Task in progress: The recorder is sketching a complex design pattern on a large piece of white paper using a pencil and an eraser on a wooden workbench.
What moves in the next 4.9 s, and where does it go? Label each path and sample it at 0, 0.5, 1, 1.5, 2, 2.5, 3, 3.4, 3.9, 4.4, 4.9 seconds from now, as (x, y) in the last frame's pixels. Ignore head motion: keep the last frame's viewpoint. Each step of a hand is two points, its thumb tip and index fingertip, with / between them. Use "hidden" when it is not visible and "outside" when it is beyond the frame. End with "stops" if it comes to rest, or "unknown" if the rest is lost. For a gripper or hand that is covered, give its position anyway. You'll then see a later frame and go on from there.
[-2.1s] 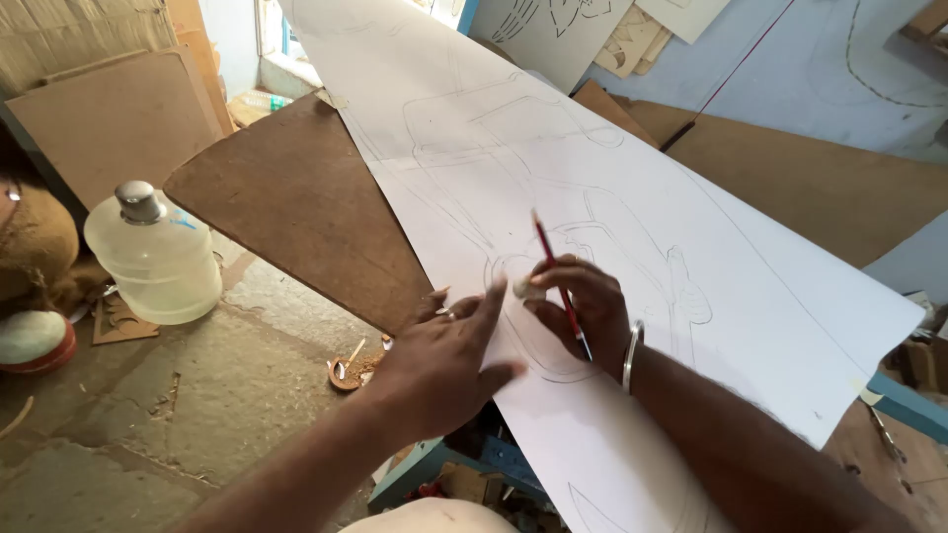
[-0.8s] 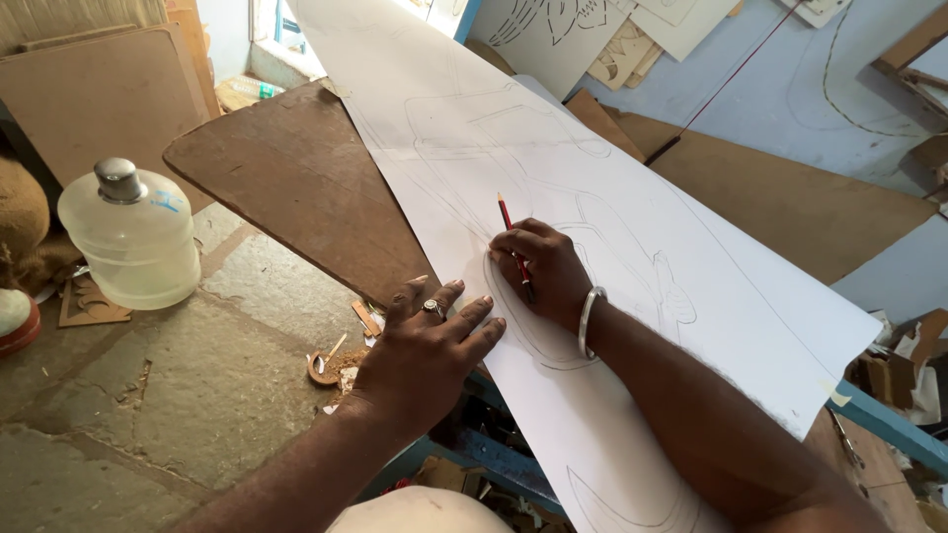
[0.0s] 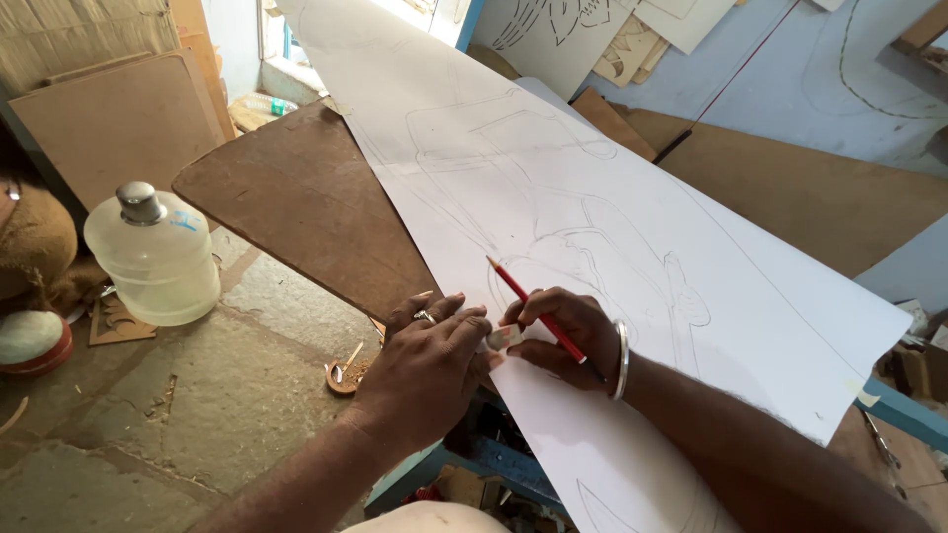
red and black pencil: (545, 318) (538, 337) (567, 266) (533, 295) (547, 259) (525, 252) (519, 251) (563, 253) (541, 349) (550, 245) (558, 311)
small white eraser: (502, 338) (508, 353) (494, 345) (492, 334) (513, 260) (517, 257) (521, 255) (524, 252) (502, 364) (496, 348) (490, 331)
left hand: (489, 354)/(483, 320) (497, 361)/(484, 337) (492, 355)/(484, 325) (488, 340)/(472, 340) (517, 414)/(487, 329) (465, 364)/(489, 336) (462, 365)/(486, 337) (470, 394)/(486, 326) (495, 378)/(489, 340) (489, 363)/(480, 330) (489, 346)/(480, 324)
right hand: (516, 353)/(523, 322) (509, 374)/(515, 346) (566, 269)/(546, 258) (520, 332)/(510, 299) (522, 264)/(520, 258) (507, 254)/(501, 251) (502, 254)/(500, 252) (530, 256)/(533, 251) (513, 373)/(518, 356) (536, 255)/(530, 239) (547, 320)/(524, 297)

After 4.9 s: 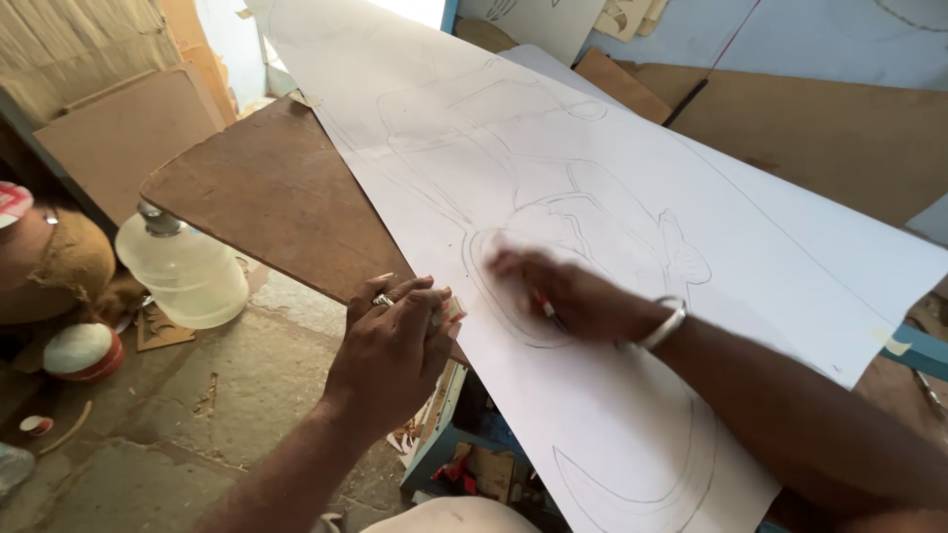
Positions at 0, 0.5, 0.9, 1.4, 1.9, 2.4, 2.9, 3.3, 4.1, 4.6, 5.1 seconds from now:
red and black pencil: (530, 284) (503, 319) (552, 285) (546, 257) (573, 241) (549, 239) (531, 236) (528, 241) (524, 246) (516, 250) (512, 250)
small white eraser: (452, 308) (423, 295) (431, 289) hidden hidden hidden hidden hidden hidden hidden hidden
left hand: (453, 323)/(442, 302) (424, 306)/(413, 305) (431, 296)/(424, 314) (392, 394)/(386, 383) (473, 346)/(478, 362) (480, 343)/(482, 349) (479, 349)/(479, 353) (479, 353)/(478, 359) (480, 358)/(480, 362) stops
right hand: (520, 294)/(495, 273) (509, 340)/(507, 326) (551, 319)/(520, 283) (543, 297)/(524, 263) (571, 247)/(540, 233) (549, 237)/(534, 245) (526, 248)/(520, 250) (524, 251)/(519, 257) (523, 259)/(517, 265) (510, 261)/(505, 270) (504, 264)/(497, 271)

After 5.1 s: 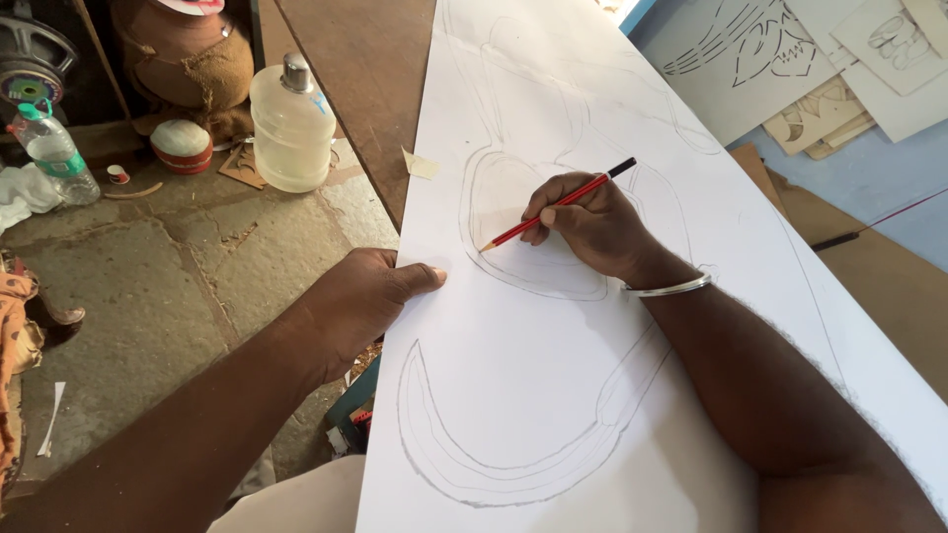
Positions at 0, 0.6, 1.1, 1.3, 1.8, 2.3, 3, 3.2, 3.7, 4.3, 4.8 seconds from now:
red and black pencil: (557, 204) (549, 197) (549, 194) (549, 197) (552, 201) (560, 204) (568, 185) (562, 199) (566, 219) (540, 242) (530, 243)
small white eraser: hidden hidden hidden hidden hidden hidden hidden (499, 209) (515, 230) (499, 252) (492, 248)
left hand: (442, 273)/(447, 289) (438, 275)/(438, 290) (436, 275)/(439, 291) (435, 275)/(439, 291) (435, 276)/(439, 291) (435, 275)/(441, 291) (430, 215)/(435, 173) (493, 228)/(497, 164) (433, 248)/(478, 207) (417, 246)/(444, 226) (422, 248)/(448, 227)
right hand: (541, 213)/(530, 218) (533, 204)/(523, 211) (531, 202)/(521, 207) (530, 202)/(520, 207) (538, 209)/(527, 217) (552, 218)/(540, 222) (534, 213)/(530, 176) (518, 245)/(532, 180) (531, 240)/(531, 217) (514, 270)/(507, 254) (504, 263)/(500, 249)

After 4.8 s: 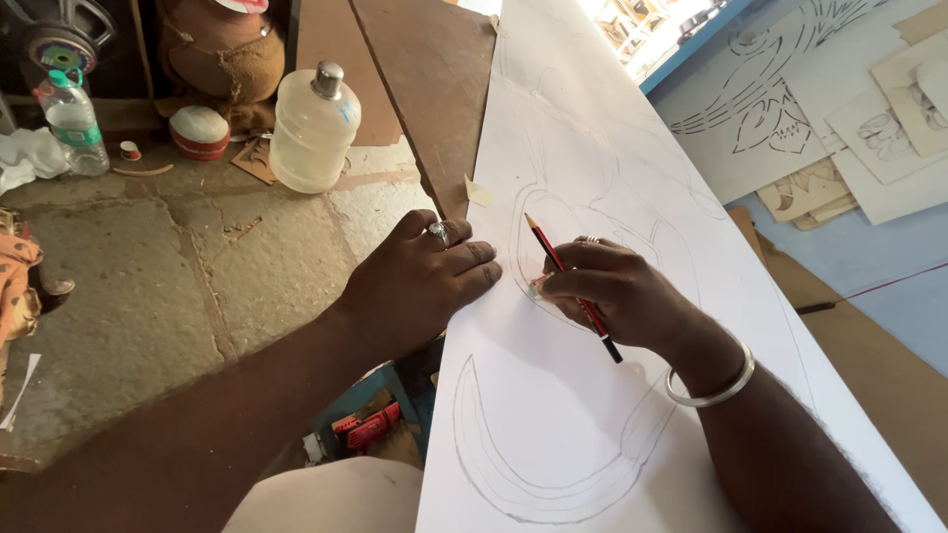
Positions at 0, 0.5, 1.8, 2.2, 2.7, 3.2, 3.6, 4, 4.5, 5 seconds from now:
red and black pencil: (573, 289) (555, 272) (577, 275) (569, 270) (558, 249) (564, 272) (563, 242) (571, 263) (571, 254) (569, 231)
small white eraser: (536, 289) (522, 268) (538, 272) (533, 265) (527, 244) (531, 264) (532, 237) (537, 255) (540, 244) (539, 224)
right hand: (545, 305)/(545, 291) (535, 285)/(524, 271) (543, 283)/(544, 275) (539, 280)/(539, 267) (536, 252)/(532, 242) (534, 280)/(535, 266) (538, 246)/(537, 237) (542, 265)/(541, 257) (544, 258)/(543, 246) (546, 233)/(544, 222)

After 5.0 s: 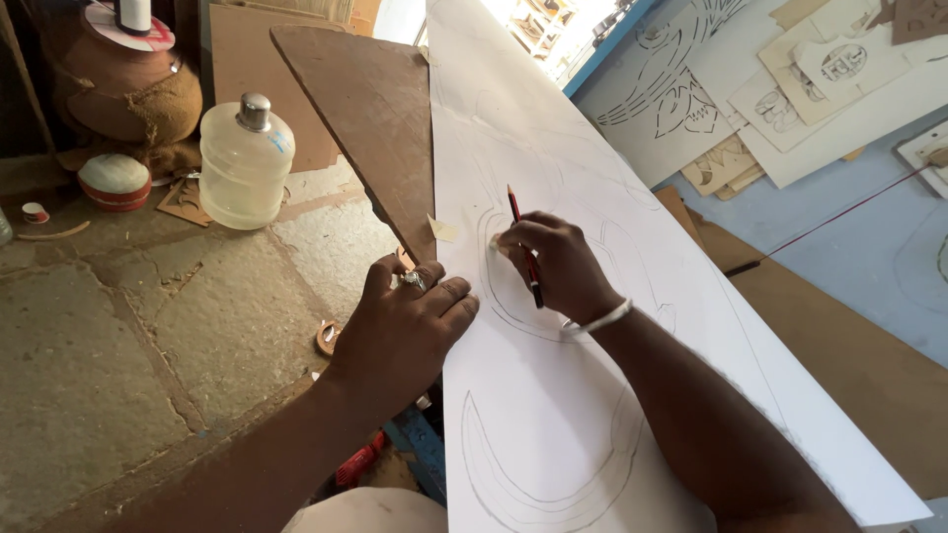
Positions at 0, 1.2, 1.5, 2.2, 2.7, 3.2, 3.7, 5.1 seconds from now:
red and black pencil: (526, 247) (585, 235) (561, 231) (528, 241) (553, 281) (568, 300) (569, 297) (698, 284)
small white eraser: (496, 243) (552, 227) (533, 224) (505, 240) (524, 275) (534, 291) (534, 287) (668, 262)
left hand: (449, 321)/(469, 296) (455, 319)/(473, 301) (457, 323)/(477, 301) (457, 323)/(478, 300) (457, 320)/(479, 299) (459, 320)/(480, 302) (463, 321)/(484, 300) (575, 291)/(548, 216)
right hand: (503, 251)/(501, 241) (559, 228)/(559, 224) (542, 223)/(539, 221) (511, 243)/(511, 238) (528, 282)/(525, 278) (540, 299)/(537, 292) (542, 293)/(538, 286) (677, 270)/(672, 262)

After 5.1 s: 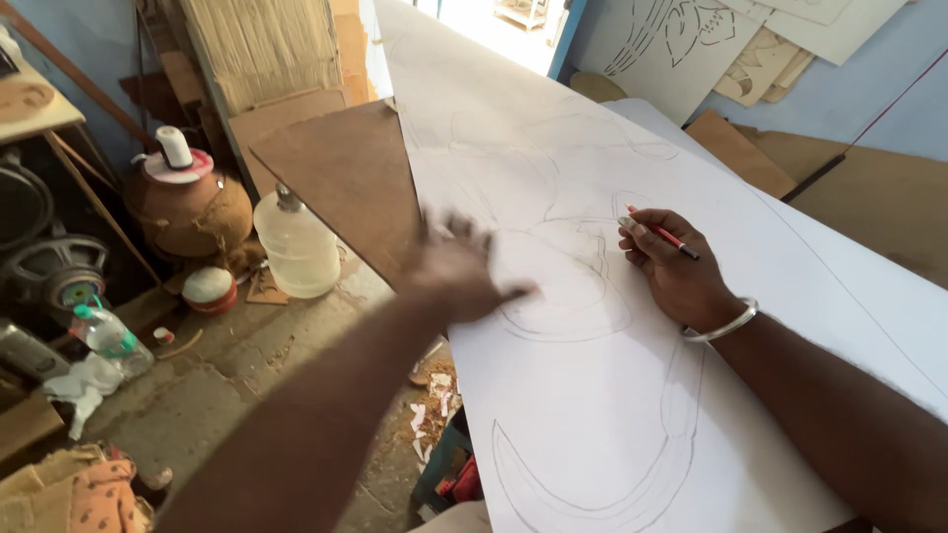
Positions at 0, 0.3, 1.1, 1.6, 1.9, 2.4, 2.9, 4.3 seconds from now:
red and black pencil: (664, 234) (670, 237) (628, 274) (526, 276) (534, 297) (534, 248) (521, 248) (544, 256)
small white eraser: (627, 224) (637, 224) (589, 274) (506, 276) (509, 293) (510, 250) (501, 248) (519, 258)
left hand: (533, 288)/(490, 225) (663, 420)/(667, 351) (499, 336)/(481, 288) (445, 333)/(465, 309) (444, 333)/(463, 309) (444, 333)/(461, 311) (443, 329)/(461, 310) (422, 336)/(444, 315)
right hand: (636, 229)/(632, 222) (645, 228)/(640, 221) (601, 279)/(599, 268) (516, 285)/(508, 278) (514, 302)/(508, 295) (516, 255)/(509, 252) (512, 252)/(503, 245) (528, 264)/(517, 261)

